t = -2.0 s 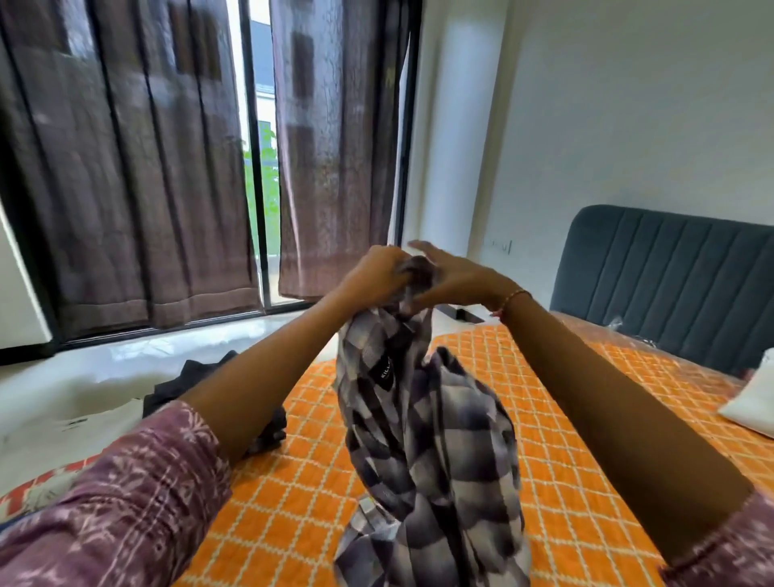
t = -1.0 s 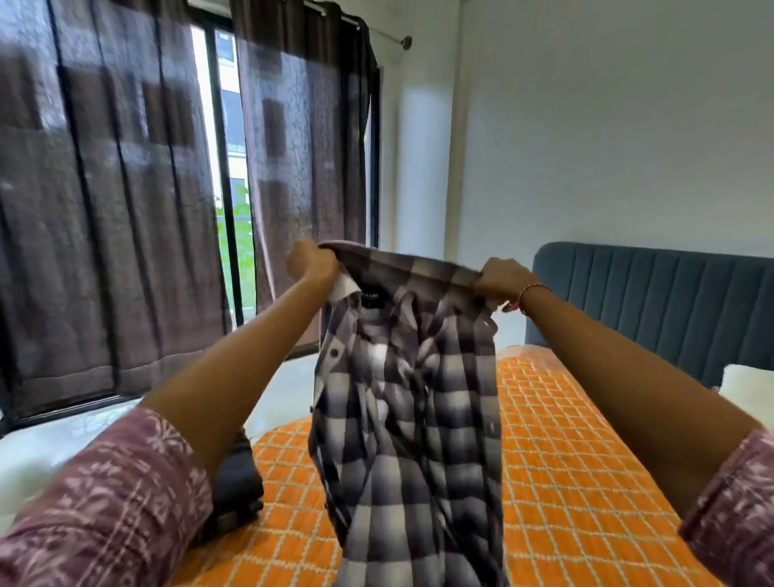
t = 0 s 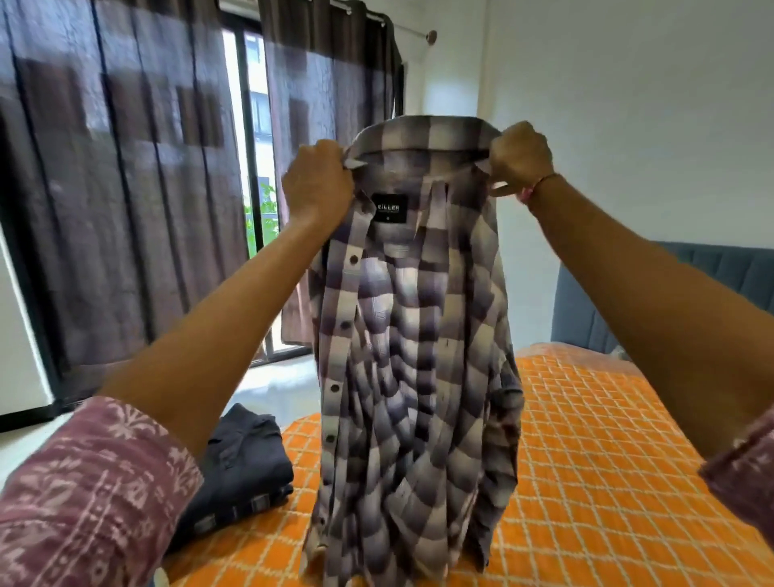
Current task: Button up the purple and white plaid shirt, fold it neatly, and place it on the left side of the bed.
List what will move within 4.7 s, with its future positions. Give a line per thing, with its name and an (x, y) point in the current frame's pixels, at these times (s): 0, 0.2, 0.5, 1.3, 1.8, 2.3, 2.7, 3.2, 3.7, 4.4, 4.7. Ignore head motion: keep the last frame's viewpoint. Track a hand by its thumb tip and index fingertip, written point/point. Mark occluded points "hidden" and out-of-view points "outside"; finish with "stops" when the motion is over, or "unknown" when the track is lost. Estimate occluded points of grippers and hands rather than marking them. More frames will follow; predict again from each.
purple and white plaid shirt: (411, 369) (400, 400) (386, 460) (386, 527) outside outside outside outside outside outside outside
left hand: (336, 161)/(334, 163) (362, 210)/(343, 221) (363, 317)/(357, 327) (373, 586)/(359, 542) outside (381, 586)/(370, 584) (375, 575)/(366, 569) outside/(405, 546) (384, 583)/(384, 550) (377, 556)/(383, 557) outside
right hand: (495, 146)/(487, 161) (483, 186)/(477, 197) (447, 303)/(441, 311) (417, 574)/(419, 548) outside (412, 559)/(422, 547) (405, 582)/(401, 566) (422, 517)/(437, 529) (387, 578)/(398, 541) outside (401, 568)/(404, 579)

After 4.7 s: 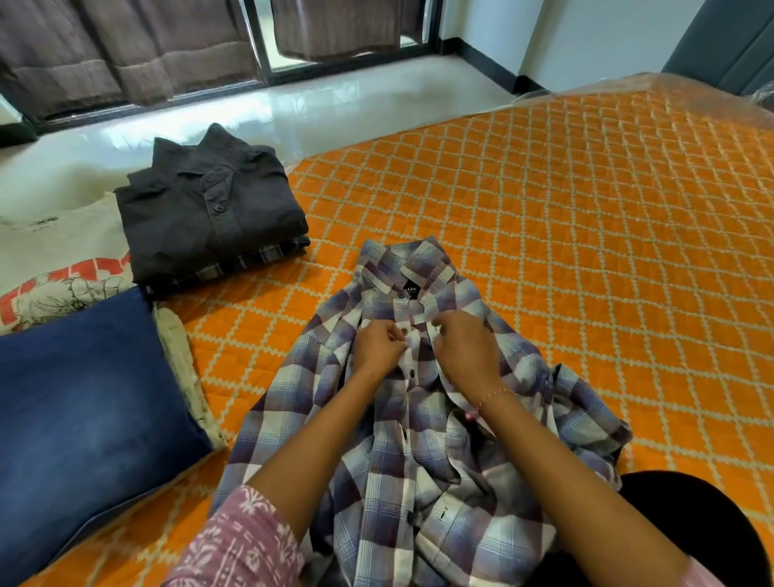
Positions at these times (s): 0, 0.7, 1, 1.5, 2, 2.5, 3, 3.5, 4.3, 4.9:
purple and white plaid shirt: (417, 424) (417, 420) (418, 423) (419, 439) (425, 445) (424, 444) (424, 448) (412, 424) (421, 418) (421, 421)
left hand: (401, 343)/(401, 343) (401, 324)/(406, 329) (409, 322)/(409, 323) (418, 338)/(421, 336) (420, 327)/(425, 325) (432, 325)/(427, 322) (429, 315)/(426, 312) (391, 363)/(390, 352) (417, 367)/(415, 367) (419, 364)/(424, 364)
right hand: (442, 335)/(444, 344) (438, 322)/(436, 336) (430, 328)/(435, 337) (426, 338)/(432, 361) (450, 332)/(440, 348) (444, 325)/(442, 329) (444, 325)/(445, 330) (441, 295)/(441, 295) (443, 363)/(437, 364) (432, 356)/(430, 358)

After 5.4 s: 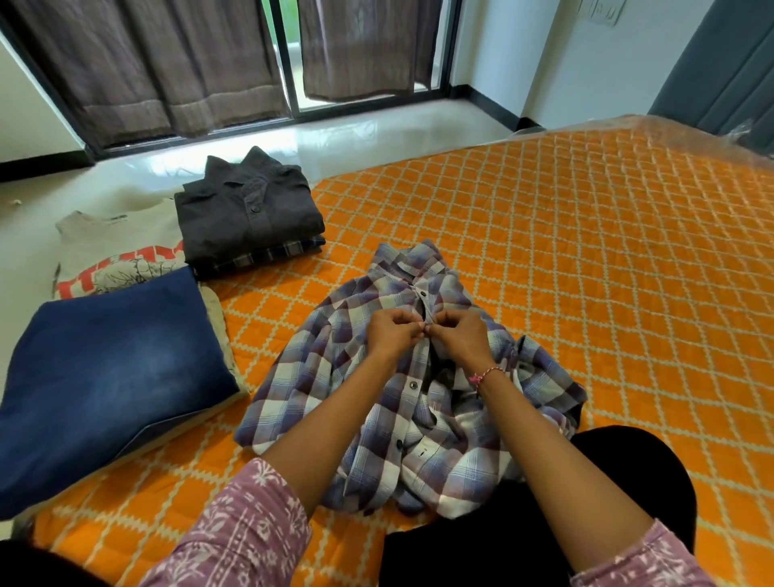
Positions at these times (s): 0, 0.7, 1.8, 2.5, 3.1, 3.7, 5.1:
left hand: (418, 327)/(421, 326) (428, 313)/(428, 325) (424, 313)/(422, 323) (428, 306)/(423, 307) (436, 315)/(426, 329) (422, 341)/(423, 343) (422, 329)/(426, 327)
right hand: (424, 326)/(424, 329) (432, 325)/(425, 325) (430, 317)/(432, 325) (438, 294)/(435, 302) (440, 274)/(444, 285) (454, 326)/(448, 330) (432, 323)/(430, 334)

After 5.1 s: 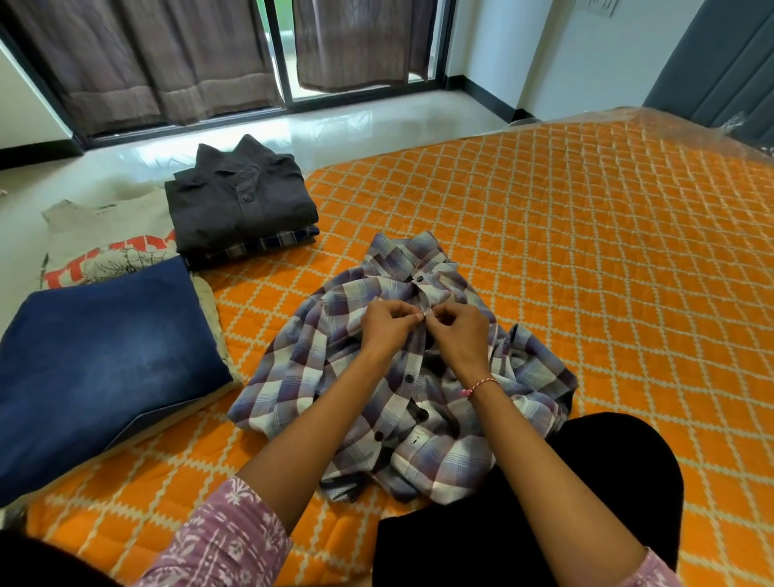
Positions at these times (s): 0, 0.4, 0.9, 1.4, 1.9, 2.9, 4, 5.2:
left hand: (416, 318)/(420, 316) (418, 317)/(418, 316) (423, 306)/(424, 312) (424, 310)/(422, 308) (423, 318)/(418, 300) (393, 321)/(395, 319) (412, 324)/(414, 324) (418, 313)/(420, 312)
right hand: (426, 313)/(424, 323) (431, 320)/(424, 326) (430, 313)/(432, 323) (435, 302)/(435, 317) (434, 268)/(440, 275) (409, 318)/(422, 328) (420, 328)/(421, 334) (428, 322)/(429, 318)

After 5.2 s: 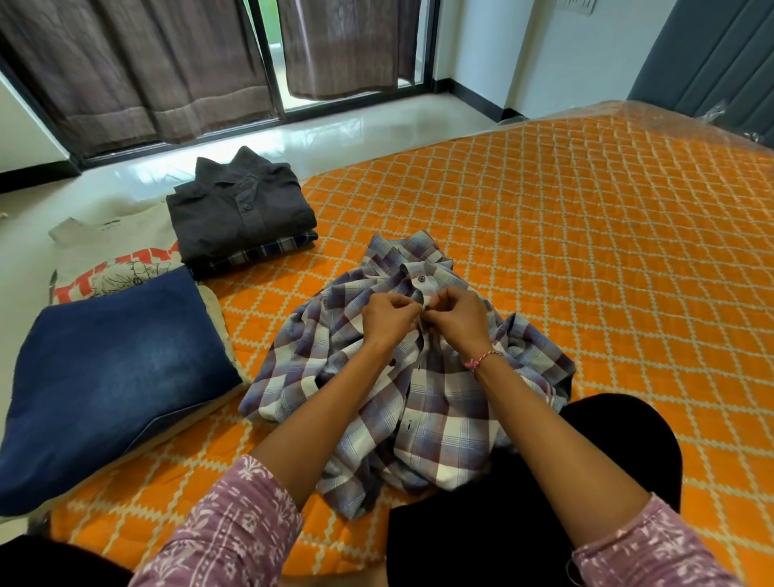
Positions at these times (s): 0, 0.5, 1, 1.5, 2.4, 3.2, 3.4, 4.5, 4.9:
left hand: (417, 308)/(419, 306) (421, 302)/(417, 293) (430, 304)/(423, 294) (404, 343)/(411, 343) (397, 357)/(403, 358) (404, 350)/(405, 350) (406, 348)/(409, 349) (419, 342)/(425, 343) (420, 345)/(422, 344)
right hand: (428, 316)/(428, 311) (431, 304)/(437, 295) (437, 295)/(448, 292) (444, 318)/(443, 318) (424, 363)/(435, 357) (434, 351)/(433, 353) (435, 351)/(441, 362) (430, 342)/(436, 351) (424, 352)/(423, 349)

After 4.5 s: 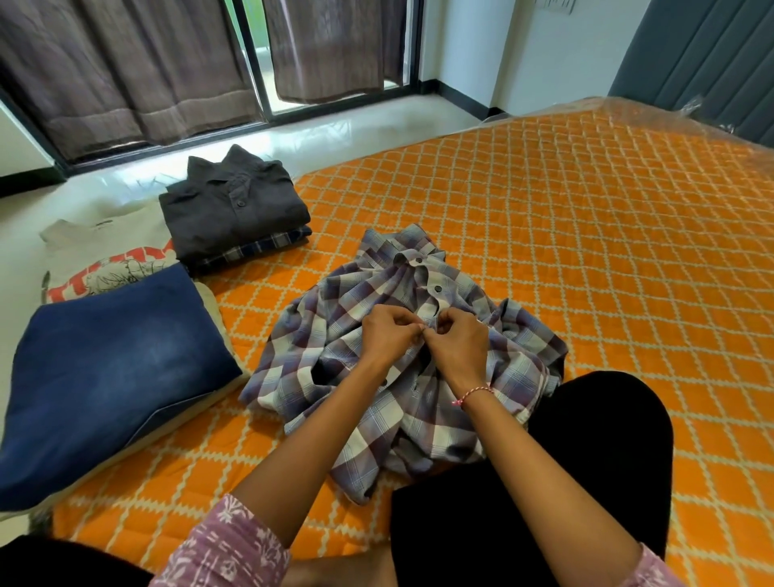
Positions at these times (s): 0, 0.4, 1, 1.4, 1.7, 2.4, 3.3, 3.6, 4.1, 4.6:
purple and white plaid shirt: (404, 357) (404, 355) (404, 354) (404, 352) (406, 350) (405, 346) stops
left hand: (415, 328)/(421, 329) (416, 331)/(418, 329) (416, 338)/(420, 335) (414, 327)/(422, 325) (424, 324)/(425, 318) (424, 302)/(423, 293) (404, 331)/(414, 326) (411, 339)/(418, 344) (408, 343)/(412, 352) (422, 327)/(421, 331)
right hand: (426, 327)/(432, 336) (420, 337)/(419, 334) (432, 336)/(424, 332) (429, 325)/(428, 323) (436, 322)/(434, 315) (433, 299)/(432, 309) (435, 315)/(444, 319) (442, 338)/(455, 331) (457, 345)/(457, 347) (439, 333)/(437, 329)

